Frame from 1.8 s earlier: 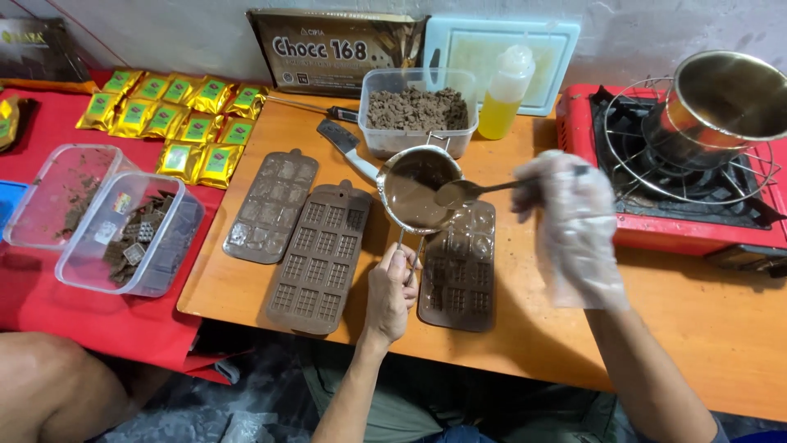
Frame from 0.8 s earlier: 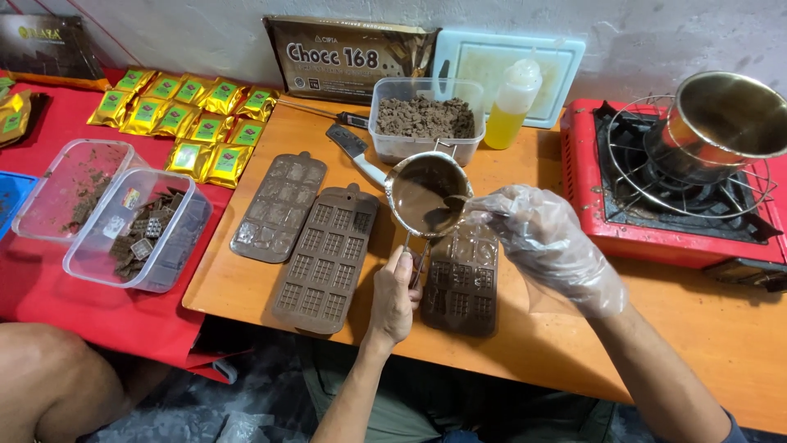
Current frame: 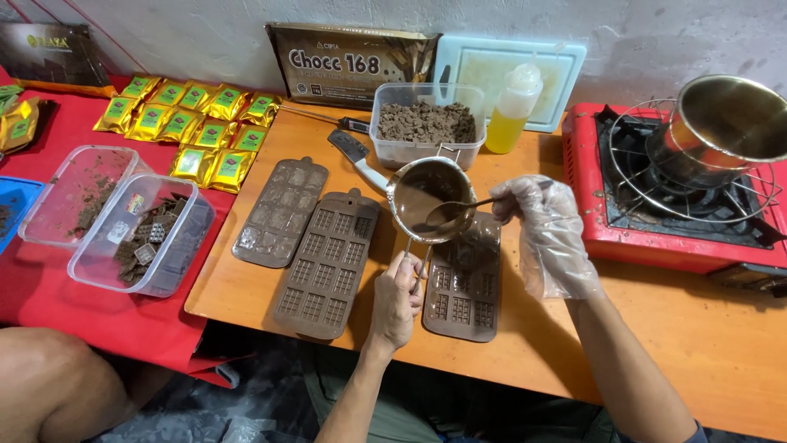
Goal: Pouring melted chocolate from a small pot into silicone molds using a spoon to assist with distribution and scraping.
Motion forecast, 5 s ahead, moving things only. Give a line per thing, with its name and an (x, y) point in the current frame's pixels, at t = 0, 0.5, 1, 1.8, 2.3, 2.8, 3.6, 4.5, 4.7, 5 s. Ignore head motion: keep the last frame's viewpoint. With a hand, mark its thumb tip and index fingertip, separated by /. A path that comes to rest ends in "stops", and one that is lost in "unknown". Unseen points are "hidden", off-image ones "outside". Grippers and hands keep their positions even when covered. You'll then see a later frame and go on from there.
metal spoon: (467, 206) (468, 214) (471, 218) (479, 230) (504, 281) (497, 296) (490, 296) stops
right hand: (513, 176)/(497, 190) (503, 184)/(491, 200) (509, 177)/(494, 196) (515, 183)/(503, 206) (536, 238)/(531, 258) (526, 258)/(512, 281) (518, 256)/(505, 281) stops

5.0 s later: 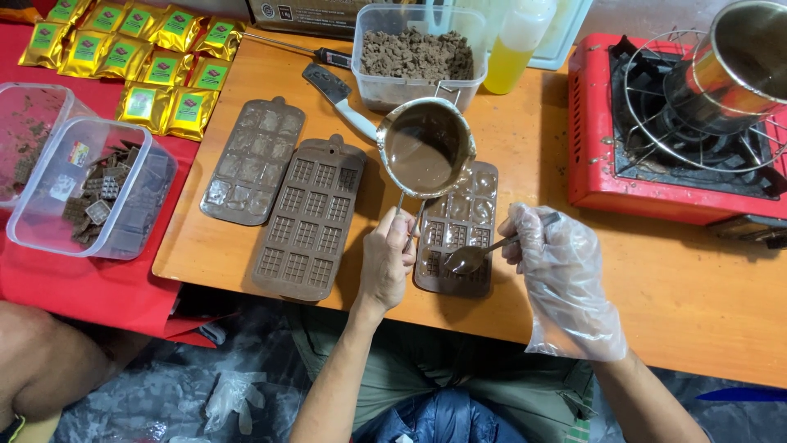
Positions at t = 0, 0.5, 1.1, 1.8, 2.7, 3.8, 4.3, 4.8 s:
metal spoon: (489, 249) (488, 248) (488, 250) (486, 260) (503, 240) (476, 154) (466, 168) (458, 162)
right hand: (518, 208)/(507, 234) (518, 207)/(504, 235) (515, 218)/(500, 245) (508, 224)/(495, 255) (545, 198)/(527, 224) (512, 144)/(503, 154) (500, 135)/(486, 159) (489, 126)/(482, 142)

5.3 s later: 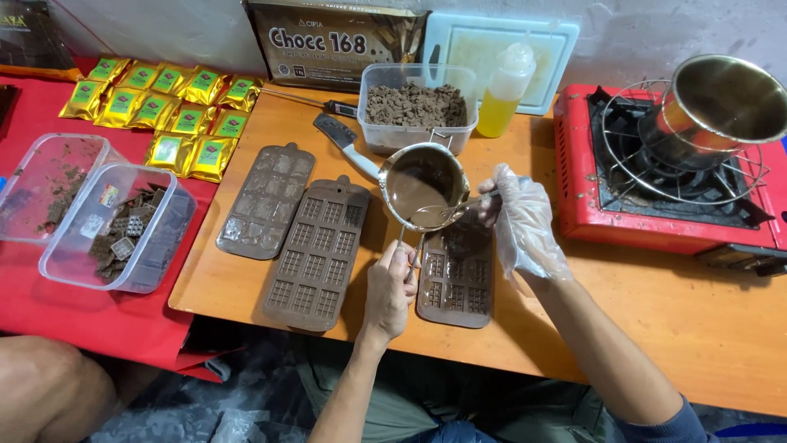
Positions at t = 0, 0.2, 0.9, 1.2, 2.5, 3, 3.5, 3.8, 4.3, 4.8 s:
metal spoon: (456, 207) (461, 218) (514, 289) (512, 287) (512, 286) (514, 280) (514, 277) (514, 276) (528, 272) (524, 260)
right hand: (495, 171)/(481, 187) (496, 176)/(484, 195) (550, 248)/(541, 266) (548, 244)/(535, 267) (544, 241)/(532, 266) (547, 237)/(532, 263) (547, 236)/(533, 260) (547, 238)/(532, 260) (569, 233)/(560, 250) (563, 226)/(552, 240)

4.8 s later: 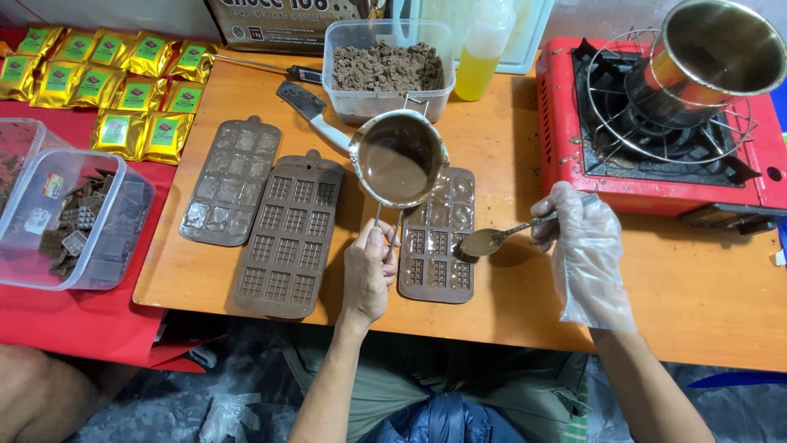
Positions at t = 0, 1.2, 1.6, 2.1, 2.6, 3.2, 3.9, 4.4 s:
metal spoon: (508, 231) (436, 181) (442, 191) (457, 216) (450, 222) (449, 221) (451, 217) (452, 213)
right hand: (548, 194)/(537, 209) (479, 136)/(464, 157) (482, 141)/(468, 164) (493, 162)/(485, 188) (478, 166)/(472, 195) (476, 169)/(468, 196) (482, 164)/(471, 192) (480, 164)/(470, 190)

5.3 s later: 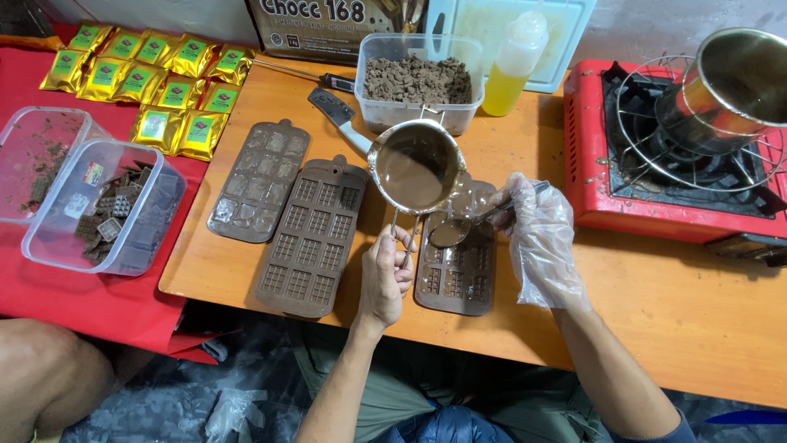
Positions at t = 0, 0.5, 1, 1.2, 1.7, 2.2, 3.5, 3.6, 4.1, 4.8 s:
metal spoon: (475, 221) (477, 222) (479, 224) (478, 226) (476, 230) (475, 233) (481, 222) (482, 222) (482, 223) (455, 182)
right hand: (506, 177)/(495, 203) (512, 177)/(498, 201) (512, 180)/(498, 204) (509, 184)/(495, 206) (503, 189)/(492, 213) (504, 190)/(491, 216) (512, 178)/(500, 201) (514, 177)/(501, 201) (523, 177)/(512, 198) (497, 144)/(483, 162)

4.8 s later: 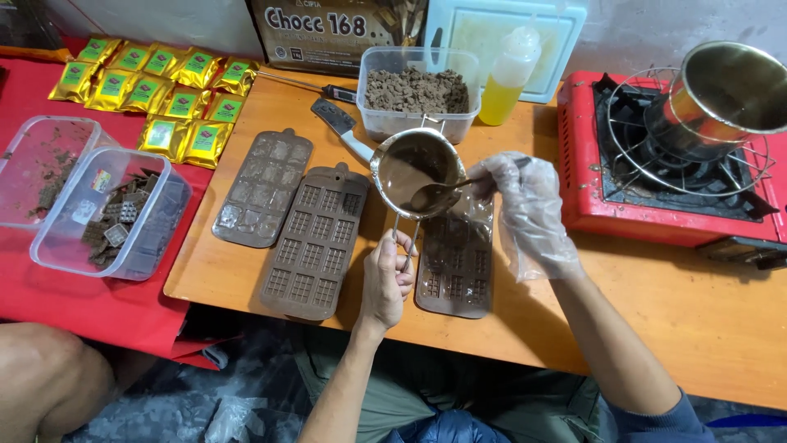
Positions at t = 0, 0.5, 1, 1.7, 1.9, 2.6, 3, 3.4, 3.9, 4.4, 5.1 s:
metal spoon: (455, 187) (453, 187) (451, 193) (472, 221) (498, 240) (496, 243) (495, 244) (495, 244) (496, 244) stops
right hand: (495, 150)/(482, 168) (489, 158)/(476, 174) (488, 157)/(474, 175) (516, 176)/(500, 199) (535, 193)/(526, 215) (530, 203)/(517, 228) stops

